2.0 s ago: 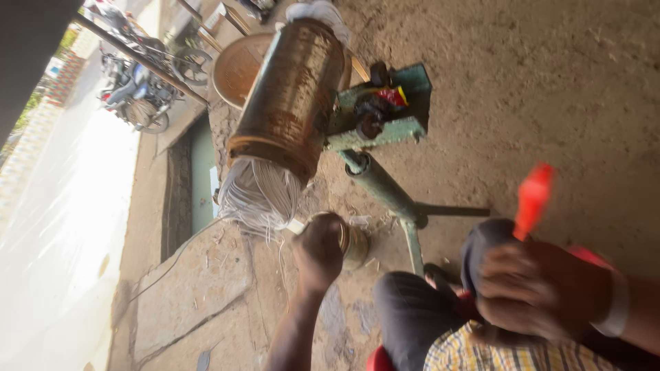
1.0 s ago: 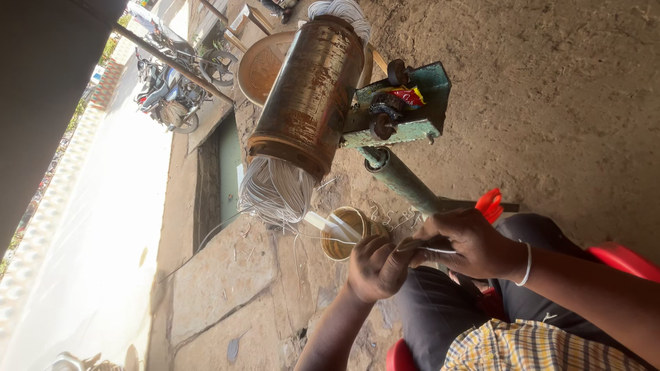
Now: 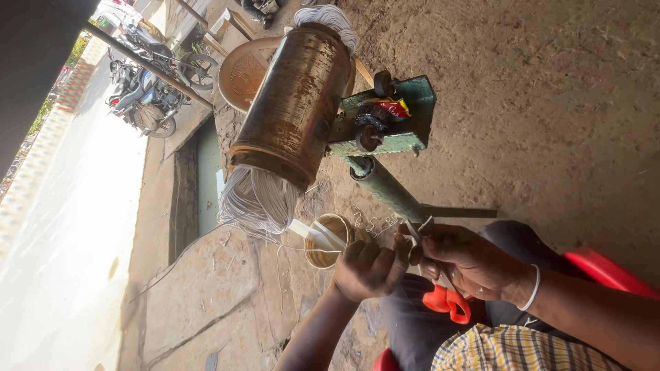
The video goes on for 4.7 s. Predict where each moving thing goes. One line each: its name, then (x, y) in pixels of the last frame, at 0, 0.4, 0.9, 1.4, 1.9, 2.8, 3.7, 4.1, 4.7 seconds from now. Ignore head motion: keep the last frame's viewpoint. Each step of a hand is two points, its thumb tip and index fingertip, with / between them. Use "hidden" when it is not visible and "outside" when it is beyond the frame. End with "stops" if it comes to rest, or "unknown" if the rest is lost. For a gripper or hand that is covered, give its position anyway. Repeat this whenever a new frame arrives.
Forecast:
red-handled scissors: (437, 270) (438, 271) (521, 192) (432, 275) (429, 268) (411, 255) (425, 258) (416, 248) (420, 250)
white insulated wire lead: (328, 250) (327, 252) (315, 257) (325, 255) (321, 253) (304, 248) (310, 249) (302, 247) hidden
left hand: (398, 249)/(402, 236) (395, 245)/(399, 241) (401, 251)/(399, 243) (395, 261)/(400, 250) (394, 271)/(399, 255) (373, 234)/(378, 228) (375, 243)/(380, 235) (367, 227)/(367, 225) (373, 210)/(373, 209)
right hand: (431, 242)/(403, 236) (418, 241)/(402, 242) (504, 129)/(492, 130) (413, 264)/(402, 236) (416, 261)/(407, 256) (399, 238)/(386, 231) (404, 234)/(393, 231) (394, 223)/(386, 219) (396, 208)/(392, 209)

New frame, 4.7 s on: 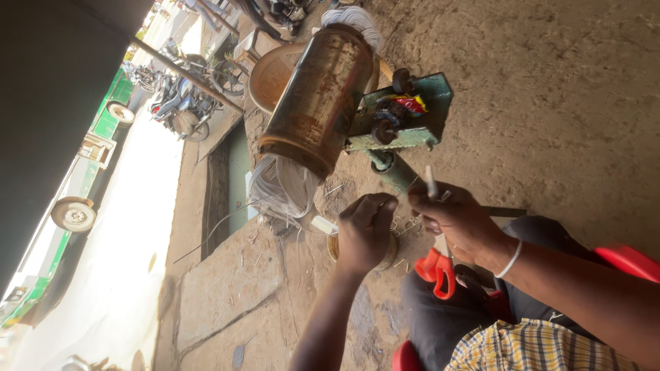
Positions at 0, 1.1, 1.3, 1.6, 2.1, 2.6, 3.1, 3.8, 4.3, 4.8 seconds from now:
red-handled scissors: (439, 241) (518, 142) (485, 139) (483, 139) (482, 130) (494, 136) (617, 159) (431, 261) (409, 187) (450, 181)
white insulated wire lead: hidden (377, 245) (381, 253) (386, 251) (382, 252) (397, 254) (416, 229) stops
white insulated wire lead: hidden (388, 219) (392, 227) (389, 217) (326, 187) (329, 185) (419, 192) (418, 199) (420, 199) (420, 206)
left hand: (392, 201)/(393, 200) (358, 212)/(377, 195) (377, 215)/(392, 199) (384, 213)/(397, 196) (387, 213)/(395, 195) (408, 218)/(410, 211) (386, 199)/(405, 183) (389, 209)/(394, 198) (389, 200)/(399, 197) (382, 210)/(394, 206)
right hand: (416, 200)/(412, 201) (436, 182)/(432, 164) (416, 222)/(406, 197) (425, 212)/(398, 203) (425, 202)/(399, 193) (439, 215)/(423, 199) (495, 197)/(492, 171) (386, 223)/(383, 225) (407, 211)/(410, 188) (408, 218)/(416, 206)

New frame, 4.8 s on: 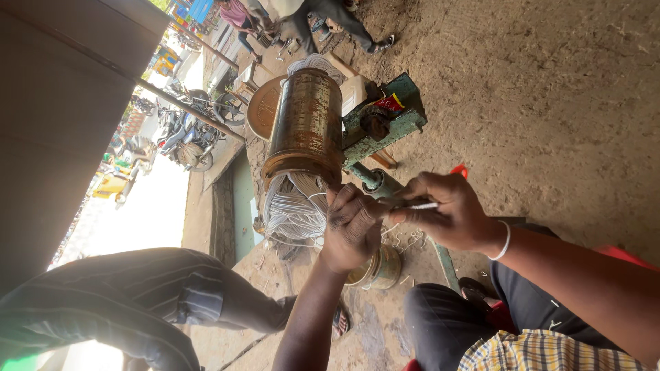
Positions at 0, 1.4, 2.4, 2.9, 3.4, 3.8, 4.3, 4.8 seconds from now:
red-handled scissors: (438, 183) (424, 200) (423, 184) (477, 155) (505, 150) (482, 195) (464, 213) (470, 206)
white insulated wire lead: (403, 218) (403, 218) (403, 218) (403, 218) (403, 218) (403, 218) (338, 245) (339, 248)
white insulated wire lead: (412, 207) (414, 165) (415, 181) (410, 206) (400, 214) (418, 194) (378, 199) (384, 198)
left hand: (378, 213)/(388, 208) (389, 182)/(390, 180) (391, 192)/(395, 192) (387, 206)/(398, 198) (396, 203)/(407, 204) (398, 193)/(401, 188) (422, 216)/(419, 205) (416, 216)/(416, 201)
right hand: (403, 220)/(409, 209) (416, 186)/(394, 179) (410, 195)/(400, 164) (406, 223)/(396, 198) (420, 233)/(412, 222) (451, 204)/(447, 200) (433, 213)/(434, 220) (438, 209)/(444, 218)

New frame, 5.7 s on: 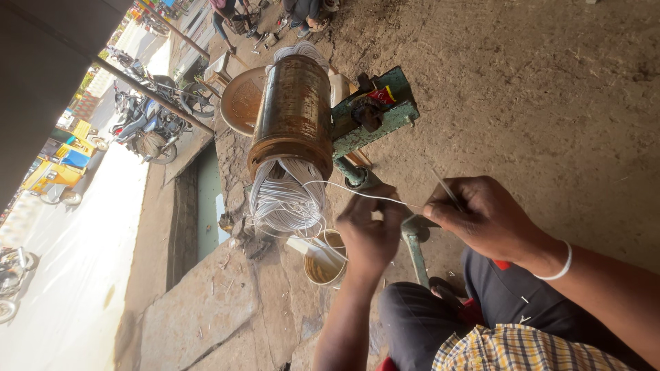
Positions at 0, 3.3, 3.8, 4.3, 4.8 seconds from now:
rusty cylindrical motor stator with white windings: (293, 121) (293, 121) (293, 119) (286, 127) (278, 132)
white insulated wire lead: (332, 247) (354, 237) (354, 237) (353, 203) (363, 222)
white insulated wire lead: (371, 197) (335, 218) (335, 218) (346, 230) (292, 142)
left hand: (390, 198)/(392, 195) outside/(529, 370) (283, 136)/(267, 115) (321, 194)/(323, 160) (317, 125)/(329, 140)
right hand: (429, 213)/(438, 223) (589, 256)/(559, 213) (417, 259)/(401, 197) (376, 169)/(370, 166) (397, 187)/(385, 162)

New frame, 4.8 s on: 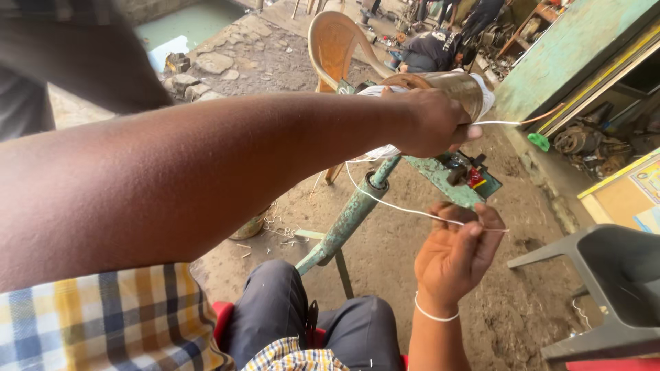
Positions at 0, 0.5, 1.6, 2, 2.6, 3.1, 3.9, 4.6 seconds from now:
rusty cylindrical motor stator with white windings: (443, 98) (448, 97) (428, 98) (420, 96) (404, 116) (404, 116) (425, 101) (438, 114)
white insulated wire lead: (407, 210) (423, 154) (475, 105) (456, 125) (426, 156) (424, 157) (432, 147) (463, 200)
white insulated wire lead: (505, 123) (480, 121) (470, 99) (454, 113) (427, 138) (427, 136) (434, 130) hidden
left hand: (482, 132)/(451, 145) (455, 134)/(457, 132) (424, 137)/(426, 119) (435, 149)/(428, 132) (474, 62)/(452, 77) (484, 53)/(483, 62) (431, 98)/(415, 120) (401, 244)/(427, 241)
right hand: (477, 222)/(483, 202) (505, 111)/(505, 90) (504, 82)/(502, 68) (495, 77)/(472, 73) (465, 91)/(453, 112) (479, 91)/(463, 96) (470, 55)/(467, 62) (454, 111)/(450, 110)

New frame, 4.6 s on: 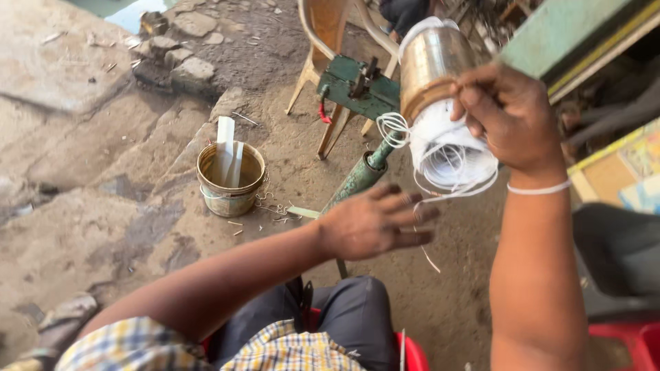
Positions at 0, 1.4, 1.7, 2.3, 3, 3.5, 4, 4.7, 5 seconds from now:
white insulated wire lead: (469, 191) (485, 207) (476, 208) (482, 210) (478, 206) stops
white insulated wire lead: hidden (495, 189) (474, 196) (485, 193) (485, 192) (482, 194) stops
left hand: (401, 233)/(429, 231) (460, 194)/(468, 172) (468, 179)/(474, 167) (477, 170)/(484, 164) (465, 164)/(476, 152) (471, 159)/(480, 158) (479, 155)/(484, 145) (474, 146)/(483, 160) (478, 147)/(485, 157)
right hand: (466, 94)/(461, 93) (520, 194)/(527, 189) (492, 185)/(494, 177) (501, 182)/(503, 173) (510, 176)/(511, 166) (499, 176)/(497, 165) (501, 169)/(500, 159) (496, 169)/(497, 160) (495, 173)/(497, 165)

